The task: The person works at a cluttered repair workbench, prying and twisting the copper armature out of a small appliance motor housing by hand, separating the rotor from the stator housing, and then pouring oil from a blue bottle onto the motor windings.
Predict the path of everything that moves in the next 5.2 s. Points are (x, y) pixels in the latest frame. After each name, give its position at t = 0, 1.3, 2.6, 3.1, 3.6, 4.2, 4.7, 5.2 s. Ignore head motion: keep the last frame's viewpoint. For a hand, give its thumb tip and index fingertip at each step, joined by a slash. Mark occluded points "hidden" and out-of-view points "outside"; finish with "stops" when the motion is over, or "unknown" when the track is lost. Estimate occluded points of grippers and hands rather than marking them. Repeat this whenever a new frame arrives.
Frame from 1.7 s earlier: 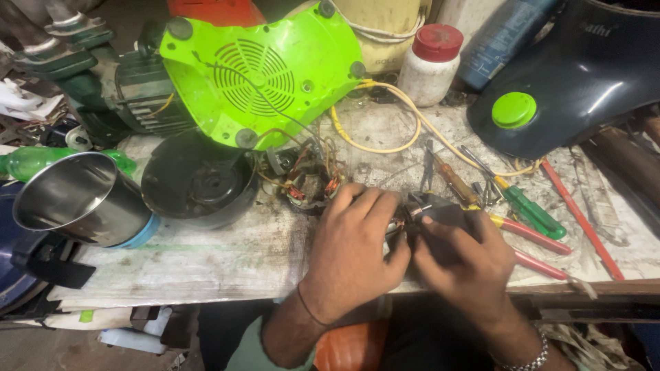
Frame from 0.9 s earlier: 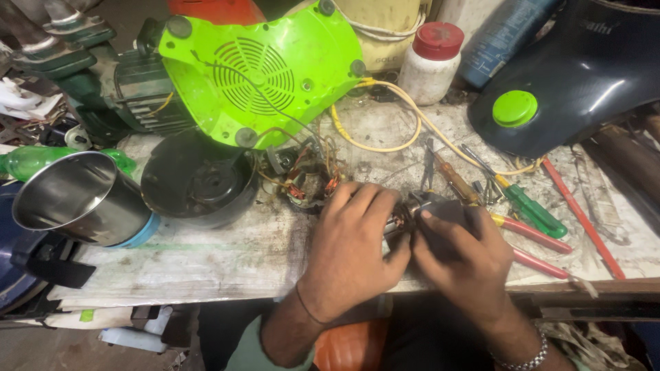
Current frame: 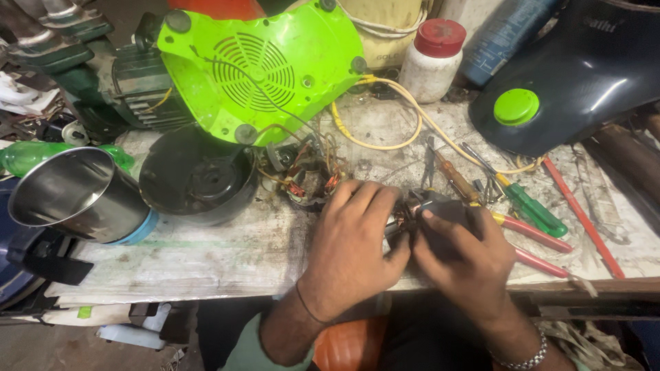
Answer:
dark gray sandpaper piece: (443, 225) (445, 222) (453, 227) (448, 223) (448, 220) (449, 219) (465, 227) (468, 231)
right hand: (419, 234)/(430, 210) (420, 231)/(430, 208) (426, 235)/(438, 216) (422, 233)/(433, 209) (424, 234)/(437, 211) (422, 233)/(435, 208) (436, 232)/(453, 214) (437, 235)/(453, 219)

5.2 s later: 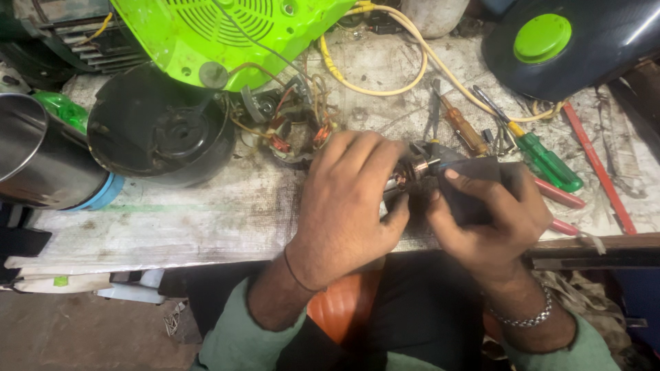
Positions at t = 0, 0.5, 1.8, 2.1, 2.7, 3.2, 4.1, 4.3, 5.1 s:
dark gray sandpaper piece: (470, 188) (457, 187) (451, 179) (451, 180) (463, 186) (446, 184) (447, 177) stops
left hand: (402, 198)/(401, 151) (403, 197)/(404, 151) (402, 198)/(403, 143) (403, 198)/(402, 144) (400, 195)/(396, 140) stops
right hand: (436, 193)/(456, 175) (423, 193)/(441, 176) (421, 190)/(433, 165) (422, 193)/(436, 169) (431, 193)/(450, 173) (418, 193)/(431, 170) stops

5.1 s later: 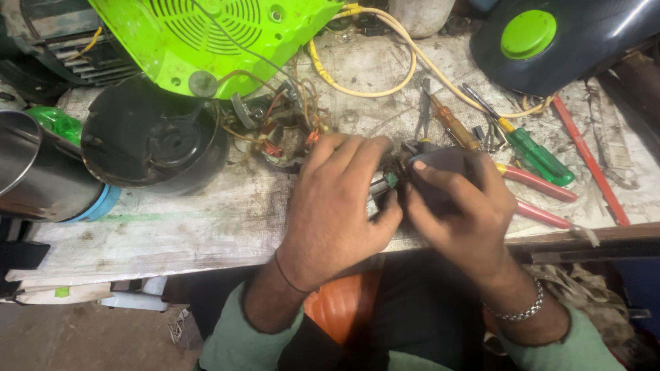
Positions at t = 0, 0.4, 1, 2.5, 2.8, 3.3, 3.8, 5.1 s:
left hand: (394, 198)/(384, 141) (391, 196)/(382, 141) (395, 199)/(388, 141) (397, 198)/(393, 153) (399, 198)/(394, 151) (397, 195)/(393, 150) (400, 196)/(394, 150) (396, 197)/(385, 139)

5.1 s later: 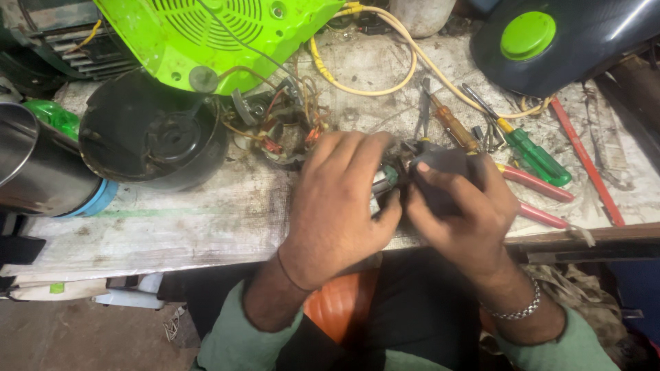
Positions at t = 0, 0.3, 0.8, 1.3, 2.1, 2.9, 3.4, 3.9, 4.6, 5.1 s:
left hand: (394, 196)/(384, 138) (393, 192)/(383, 136) (393, 194)/(382, 140) (398, 193)/(391, 144) (400, 198)/(394, 158) (397, 195)/(395, 149) (398, 199)/(399, 159) (399, 196)/(399, 149) (396, 194)/(392, 140) (396, 195)/(390, 140)

